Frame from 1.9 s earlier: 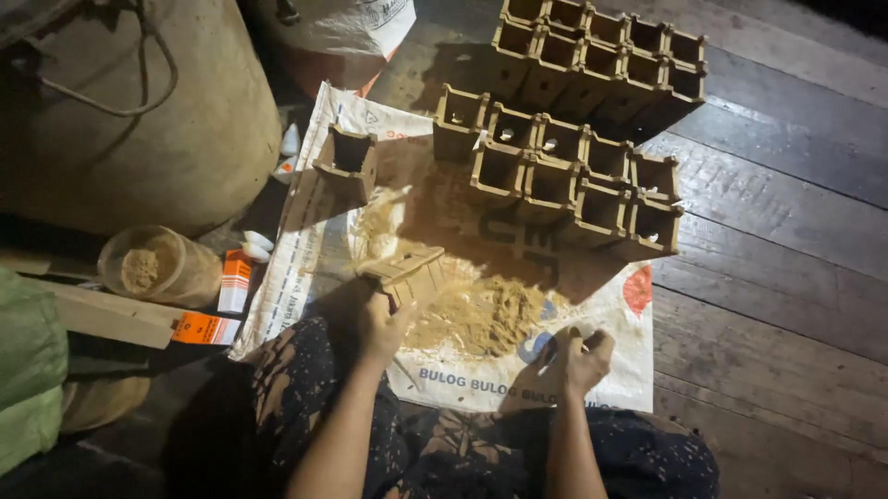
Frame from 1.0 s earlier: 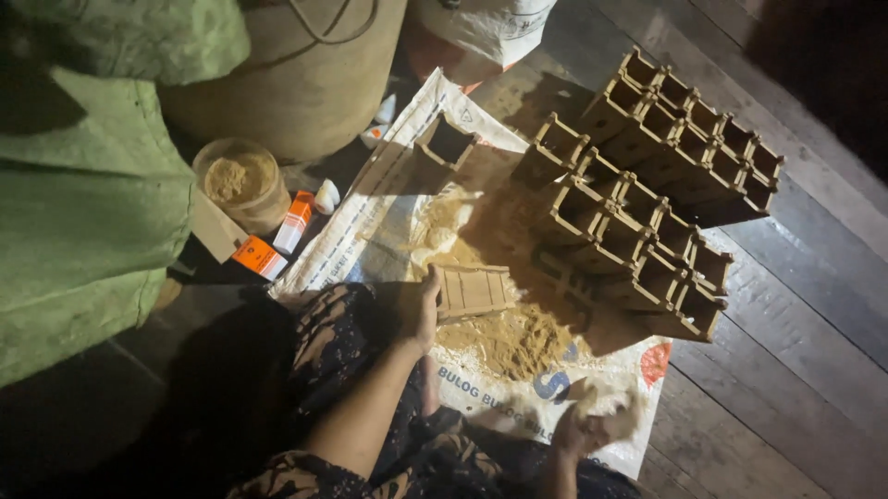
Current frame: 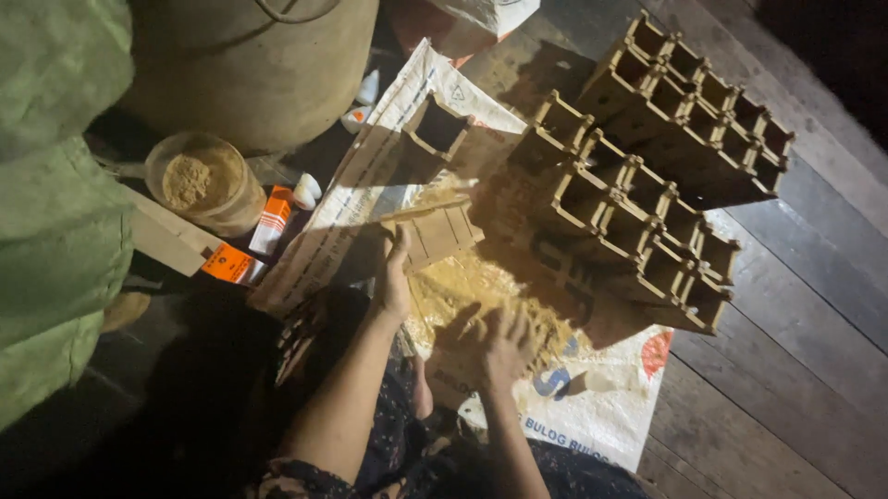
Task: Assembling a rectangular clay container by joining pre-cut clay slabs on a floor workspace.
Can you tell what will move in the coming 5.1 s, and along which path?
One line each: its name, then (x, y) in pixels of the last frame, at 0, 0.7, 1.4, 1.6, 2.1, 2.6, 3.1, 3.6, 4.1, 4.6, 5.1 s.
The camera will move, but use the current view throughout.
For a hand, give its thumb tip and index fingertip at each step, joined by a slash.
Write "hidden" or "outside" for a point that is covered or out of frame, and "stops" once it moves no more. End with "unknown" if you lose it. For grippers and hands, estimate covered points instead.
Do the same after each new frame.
tan rectangular slab container: (434, 233) (456, 246) (481, 284) (487, 292) (489, 300) (491, 305) (490, 307) (492, 303) (490, 297) stops
left hand: (406, 216)/(383, 221) (427, 220)/(413, 227) (476, 255)/(457, 259) (476, 264)/(467, 267) (475, 277)/(469, 274) (479, 286)/(475, 279) (481, 285)/(475, 280) (475, 275)/(475, 274) (474, 275)/(467, 272) (477, 270)/(469, 265) (472, 274)/(469, 281)
right hand: (476, 316)/(504, 296) (495, 301)/(529, 295) (535, 338)/(543, 335) (533, 333)/(534, 328) (516, 340)/(527, 326) (515, 341)/(536, 332) (520, 340)/(538, 331) (537, 323)/(543, 320) (528, 330)/(531, 337) (496, 323)/(495, 316) (495, 341)/(508, 322)

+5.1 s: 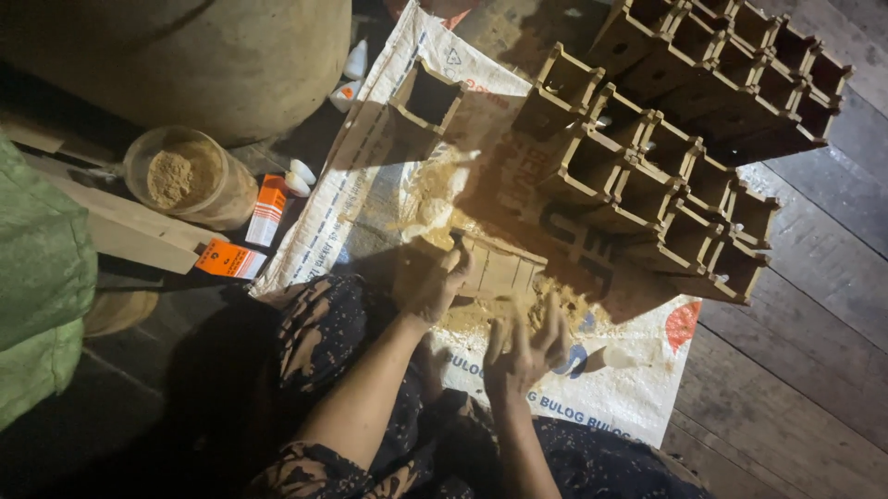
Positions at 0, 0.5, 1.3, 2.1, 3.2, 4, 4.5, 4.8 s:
tan rectangular slab container: (495, 269) (495, 269) (495, 275) (496, 277) (497, 274) (495, 280) (497, 288) (496, 289)
left hand: (473, 249)/(473, 256) (475, 249)/(477, 242) (465, 251)/(474, 247) (480, 257)/(468, 276) (461, 240)/(475, 241) (477, 247)/(491, 244) (495, 260)/(509, 264) (484, 258)/(500, 263)
right hand: (499, 319)/(512, 298) (481, 315)/(498, 289) (550, 319)/(549, 324) (496, 310)/(510, 296) (551, 315)/(554, 306) (468, 304)/(476, 306) (475, 308)/(506, 283) (476, 303)/(511, 275)

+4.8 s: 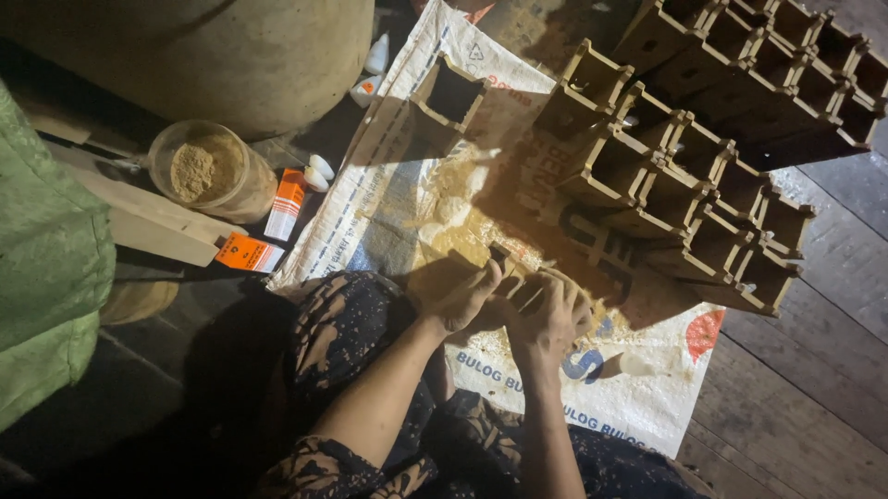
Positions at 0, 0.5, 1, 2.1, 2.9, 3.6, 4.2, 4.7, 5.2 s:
left hand: (506, 259)/(521, 264) (507, 255)/(526, 256) (499, 244)/(520, 250) (494, 245)/(502, 246) (491, 255)/(498, 252) (494, 242)/(513, 248) (505, 248)/(520, 246) (505, 256)/(526, 259) (494, 263)/(516, 269)
right hand: (495, 303)/(531, 276) (491, 307)/(530, 273) (558, 296)/(583, 291) (539, 324)/(552, 315) (534, 317)/(561, 313) (496, 329)/(507, 307) (492, 323)/(501, 297) (490, 308)/(534, 269) (485, 306)/(541, 270)

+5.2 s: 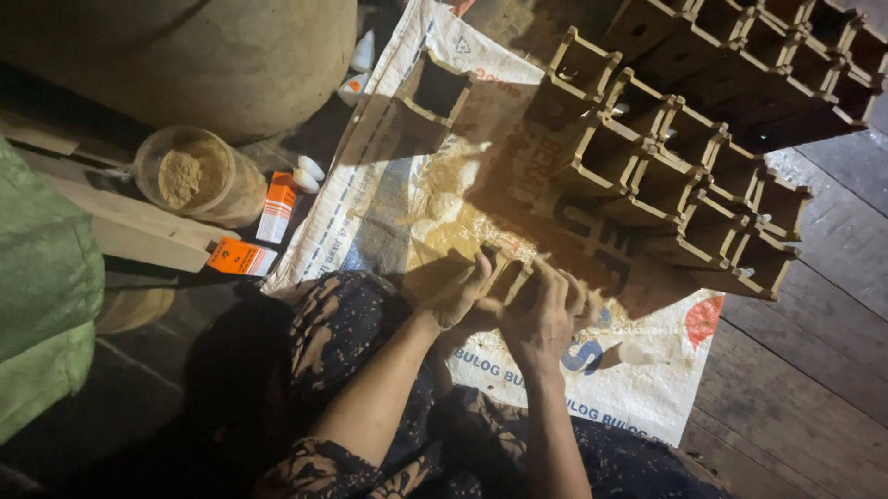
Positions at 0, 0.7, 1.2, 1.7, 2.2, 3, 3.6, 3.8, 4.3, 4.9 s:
left hand: (485, 256)/(511, 261) (482, 248)/(470, 271) (479, 254)/(488, 275) (483, 245)/(508, 244) (510, 256)/(519, 254) (492, 256)/(501, 261) (491, 242)/(509, 241) (487, 248)/(508, 248) (493, 251)/(508, 249) (509, 251)/(512, 253)
right hand: (480, 299)/(534, 260) (565, 319)/(570, 316) (550, 322)/(554, 318) (536, 324)/(550, 313) (529, 320)/(560, 310) (545, 334)/(553, 333) (520, 321)/(539, 316) (526, 321)/(542, 321) (531, 310)/(551, 314) (569, 314)/(568, 320)

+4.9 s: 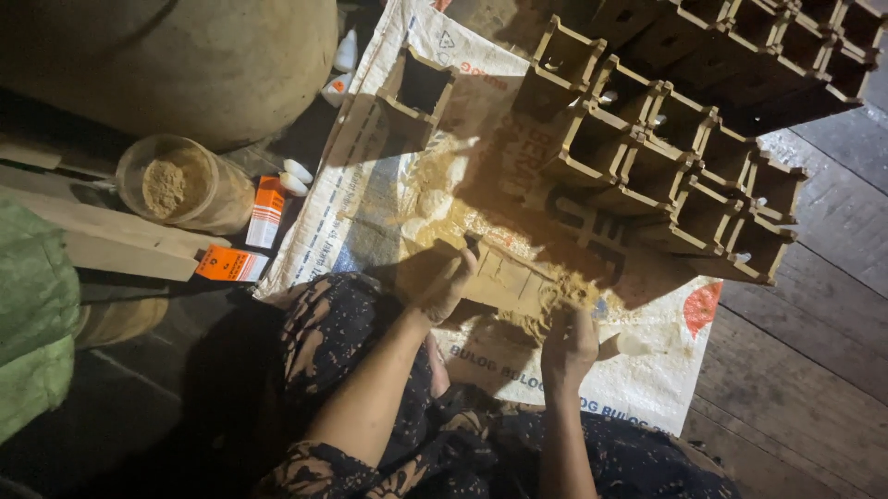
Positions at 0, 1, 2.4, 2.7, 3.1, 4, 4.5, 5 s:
left hand: (496, 247)/(502, 248) (489, 247)/(507, 267) (489, 264)/(480, 289) (485, 265)/(473, 278) (504, 266)/(499, 288) (486, 267)/(482, 292) (477, 249)/(466, 280) (486, 254)/(478, 268)
right hand: (564, 307)/(563, 314) (496, 310)/(503, 293) (498, 313)/(547, 276) (525, 286)/(551, 277) (541, 330)/(546, 324) (492, 305)/(519, 287) (617, 341)/(641, 364) (617, 329)/(623, 332)

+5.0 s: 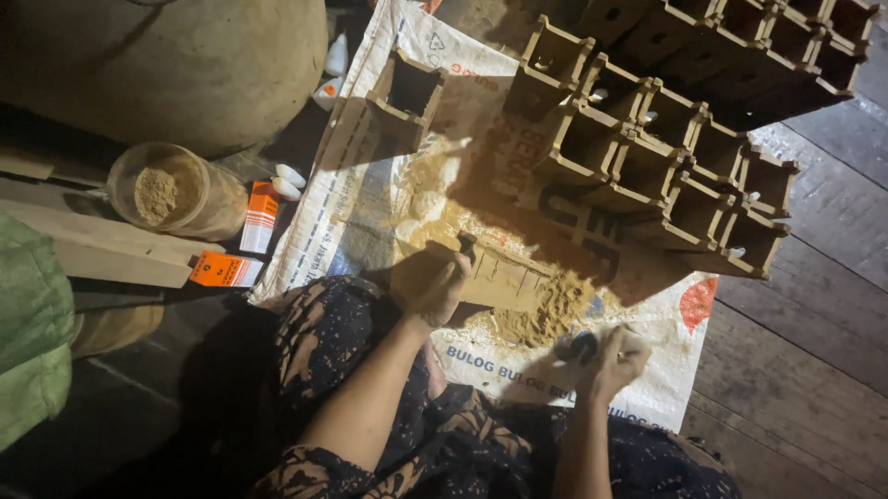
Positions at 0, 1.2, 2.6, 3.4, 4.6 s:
small white glue bottle: (627, 342) (552, 326) (484, 327) (483, 329) (492, 328)
left hand: (481, 255)/(474, 269) (455, 246)/(484, 268) (460, 243)/(462, 278) (455, 247)/(464, 278) (435, 246)/(444, 262)
right hand: (614, 327)/(621, 330) (539, 333)/(554, 320) (486, 329)/(491, 316) (485, 331)/(490, 317) (491, 329)/(498, 319)

